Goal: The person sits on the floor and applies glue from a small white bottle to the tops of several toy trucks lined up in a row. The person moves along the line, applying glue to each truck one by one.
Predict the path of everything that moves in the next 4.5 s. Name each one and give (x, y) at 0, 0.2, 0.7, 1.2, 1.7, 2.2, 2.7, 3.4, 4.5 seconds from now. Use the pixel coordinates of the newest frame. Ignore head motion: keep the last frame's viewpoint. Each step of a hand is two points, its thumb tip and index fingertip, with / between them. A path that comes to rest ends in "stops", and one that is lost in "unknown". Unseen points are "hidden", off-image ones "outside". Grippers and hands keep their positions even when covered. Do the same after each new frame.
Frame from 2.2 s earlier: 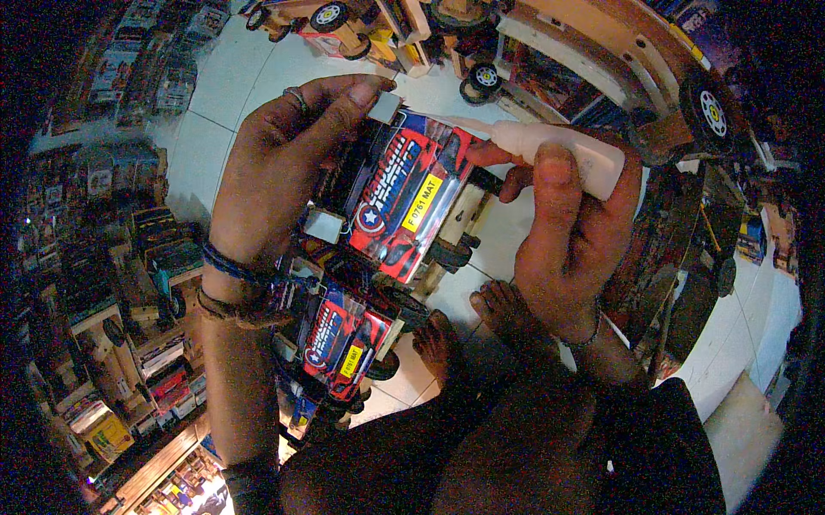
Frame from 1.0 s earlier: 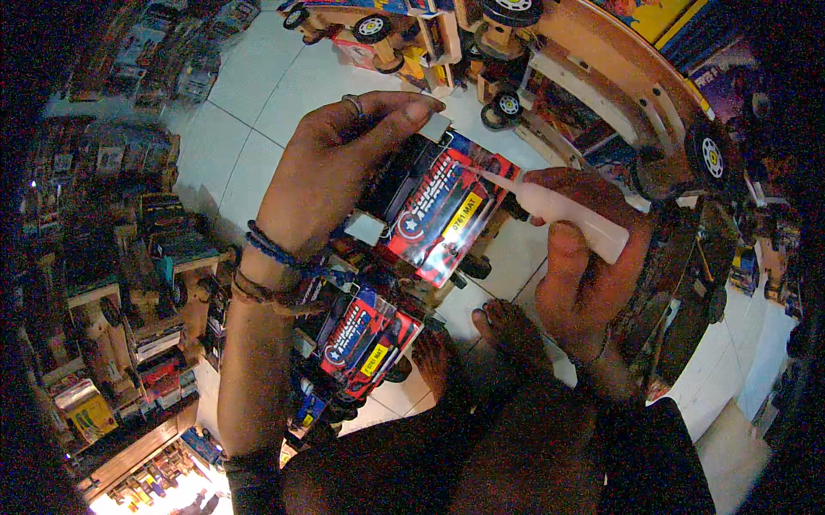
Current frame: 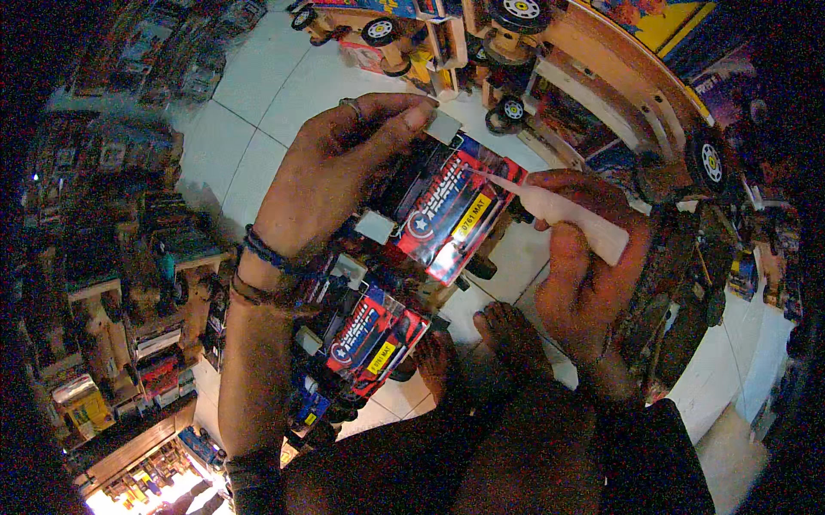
small white glue bottle: (570, 219) (549, 257) (532, 262) (531, 261) (524, 272) (517, 264) (515, 265) (571, 264) (500, 324)
left hand: (427, 119)/(425, 119) (386, 170)/(388, 166) (385, 216)/(379, 215) (385, 214)/(383, 214) (387, 212)/(386, 217) (387, 210)/(384, 216) (386, 212)/(383, 215) (335, 220)/(335, 217) (360, 252)/(358, 252)
right hand: (557, 224)/(577, 188) (528, 276)/(552, 227) (505, 294)/(538, 232) (509, 284)/(536, 231) (494, 296)/(520, 237) (492, 292)/(517, 233) (483, 304)/(514, 235) (572, 276)/(571, 239) (482, 337)/(495, 300)

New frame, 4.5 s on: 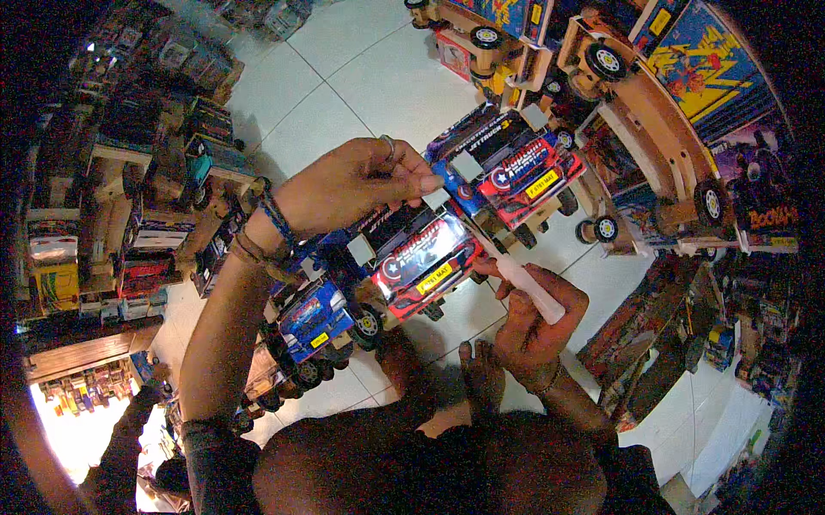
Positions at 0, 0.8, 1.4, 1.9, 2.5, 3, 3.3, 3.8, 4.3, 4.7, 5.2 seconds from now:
small white glue bottle: (528, 288) (533, 279) (536, 277) (539, 276) (530, 294) (539, 285) (541, 297) (429, 290) (450, 282) (433, 320) (429, 322)
left hand: (436, 188)/(424, 194) (443, 183)/(430, 190) (443, 182)/(433, 187) (447, 180)/(436, 188) (454, 182)/(439, 192) (451, 182)/(439, 190) (449, 181)/(437, 186) (324, 258)/(333, 228) (339, 237)/(341, 227) (348, 230)/(349, 234) (348, 231)/(350, 233)
right hand: (510, 296)/(528, 267) (515, 285)/(539, 265) (519, 280)/(542, 258) (525, 279)/(544, 261) (512, 298)/(535, 274) (524, 289)/(547, 268) (521, 304)/(546, 276) (408, 308)/(418, 271) (426, 299)/(430, 266) (419, 321)/(438, 296) (412, 319)/(426, 297)

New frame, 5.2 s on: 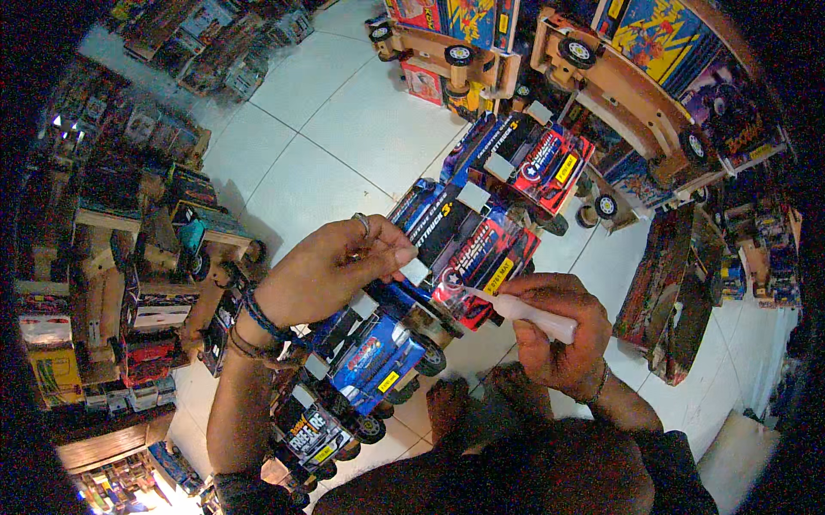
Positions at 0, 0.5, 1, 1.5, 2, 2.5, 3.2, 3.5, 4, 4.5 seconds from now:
small white glue bottle: (534, 317) (547, 305) (527, 311) (529, 308) (498, 362) (495, 336) (494, 322) (494, 320) (495, 318) (507, 326)
left hand: (409, 255)/(405, 260) (409, 253)/(405, 258) (411, 253)/(407, 256) (413, 252)/(408, 255) (392, 250)/(391, 251) (368, 287)/(363, 284) (373, 290)/(370, 287) (377, 289)/(372, 286) stops
right hand: (512, 322)/(527, 292) (517, 316)/(515, 285) (504, 322)/(511, 290) (505, 315)/(516, 285) (475, 381)/(476, 343) (469, 356)/(482, 320) (477, 337)/(494, 303) (476, 336)/(489, 301) (479, 333)/(492, 298) (486, 344)/(481, 310)

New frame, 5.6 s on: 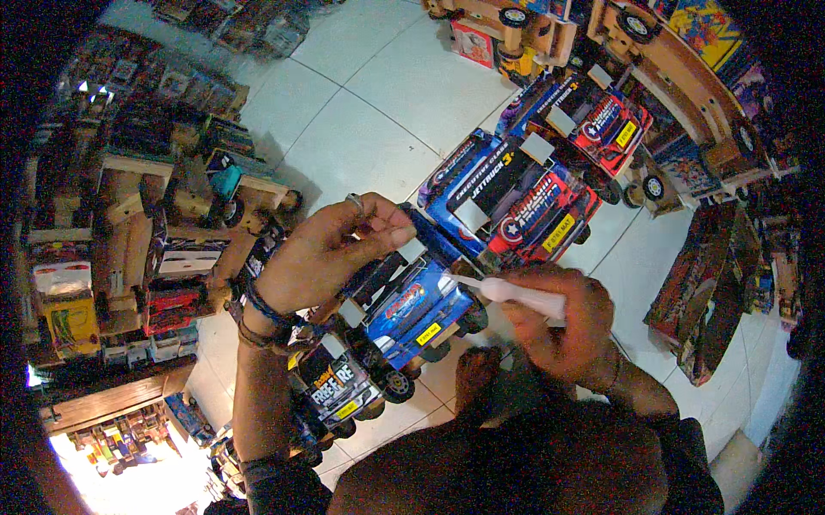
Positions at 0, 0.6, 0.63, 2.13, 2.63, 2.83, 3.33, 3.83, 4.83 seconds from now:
small white glue bottle: (522, 297) (629, 182) (626, 182) (540, 244) (513, 314) (478, 291) (453, 280) (452, 289) (442, 287)
left hand: (405, 236)/(404, 236) (345, 303)/(343, 302) (360, 321)/(358, 316) (332, 280)/(324, 273) (368, 246)/(364, 232) (363, 247)/(359, 233) (342, 269)/(348, 261) stops
right hand: (514, 315)/(526, 282) (654, 201)/(632, 212) (648, 198)/(626, 207) (527, 246)/(521, 218) (484, 316)/(499, 284) (459, 296)/(467, 274) (443, 280)/(443, 269) (439, 284)/(444, 275) (429, 284)/(436, 275)

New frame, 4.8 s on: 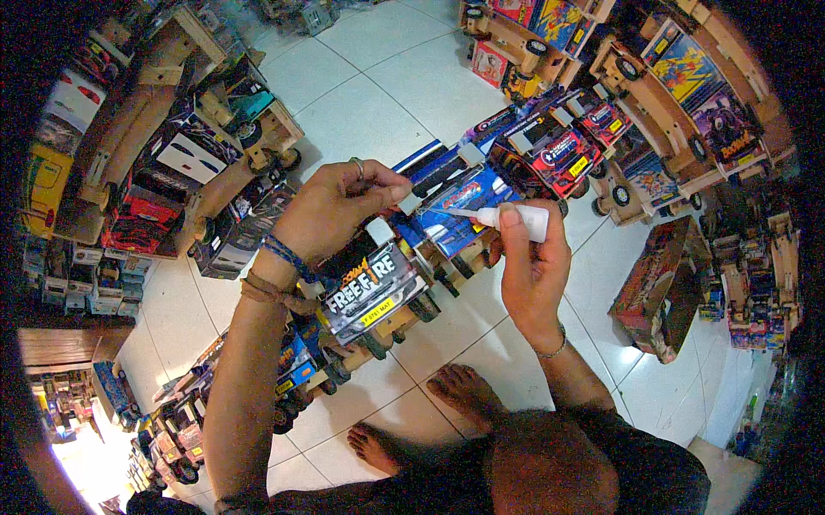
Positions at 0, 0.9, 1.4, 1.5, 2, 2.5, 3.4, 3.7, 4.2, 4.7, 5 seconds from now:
small white glue bottle: (514, 220) (526, 221) (543, 216) (543, 229) (514, 250) (498, 249) (496, 248) (500, 257) (480, 264) (493, 260) (471, 286)
left hand: (401, 194)/(402, 194) (402, 195)/(403, 193) (402, 194)/(403, 192) (398, 192)/(397, 190) (380, 218)/(371, 216) (379, 224)/(378, 221) (376, 224)/(379, 220) (377, 225)/(380, 219) (375, 226)/(378, 218) (373, 226)/(377, 218) (321, 241)/(325, 235)
right hand: (508, 213)/(507, 212) (519, 212)/(520, 212) (536, 210)/(533, 208) (535, 223)/(532, 218) (507, 250)/(506, 240) (492, 245)/(490, 240) (491, 242)/(488, 241) (491, 251)/(490, 244) (466, 261)/(473, 251) (482, 255)/(488, 245) (452, 287)/(461, 269)

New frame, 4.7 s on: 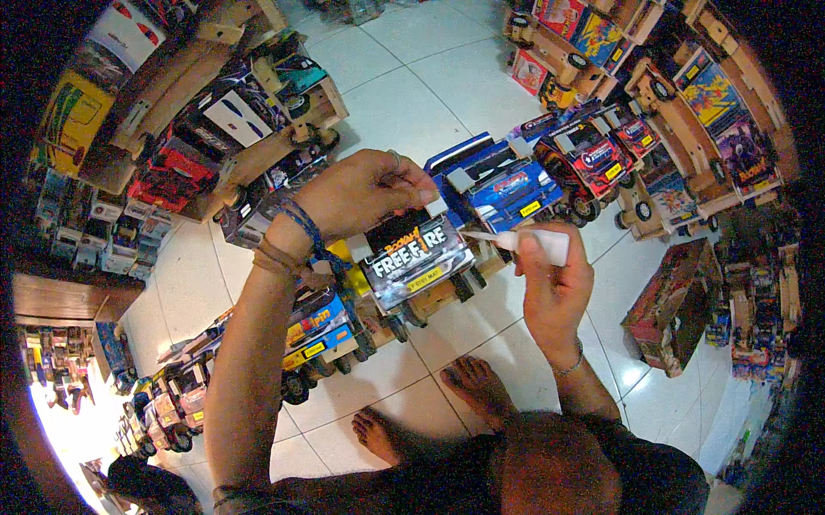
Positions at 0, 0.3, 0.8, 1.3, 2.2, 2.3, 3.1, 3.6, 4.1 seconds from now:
small white glue bottle: (534, 245) (514, 265) (471, 271) (468, 268) (468, 272) (476, 273) (471, 275) (482, 267) (431, 303)
left hand: (422, 202)/(424, 196) (368, 211)/(370, 207) (368, 237)/(359, 237) (374, 235)/(352, 238) (372, 234)/(356, 239) (372, 235)/(358, 238) (373, 237)/(359, 237) (371, 235)/(359, 239) (323, 256)/(325, 252)
right hand: (525, 238)/(530, 231) (496, 264)/(505, 249) (453, 275)/(462, 257) (453, 272)/(460, 254) (454, 275)/(461, 258) (460, 277)/(467, 259) (459, 277)/(466, 259) (471, 268)/(478, 253) (413, 312)/(429, 285)

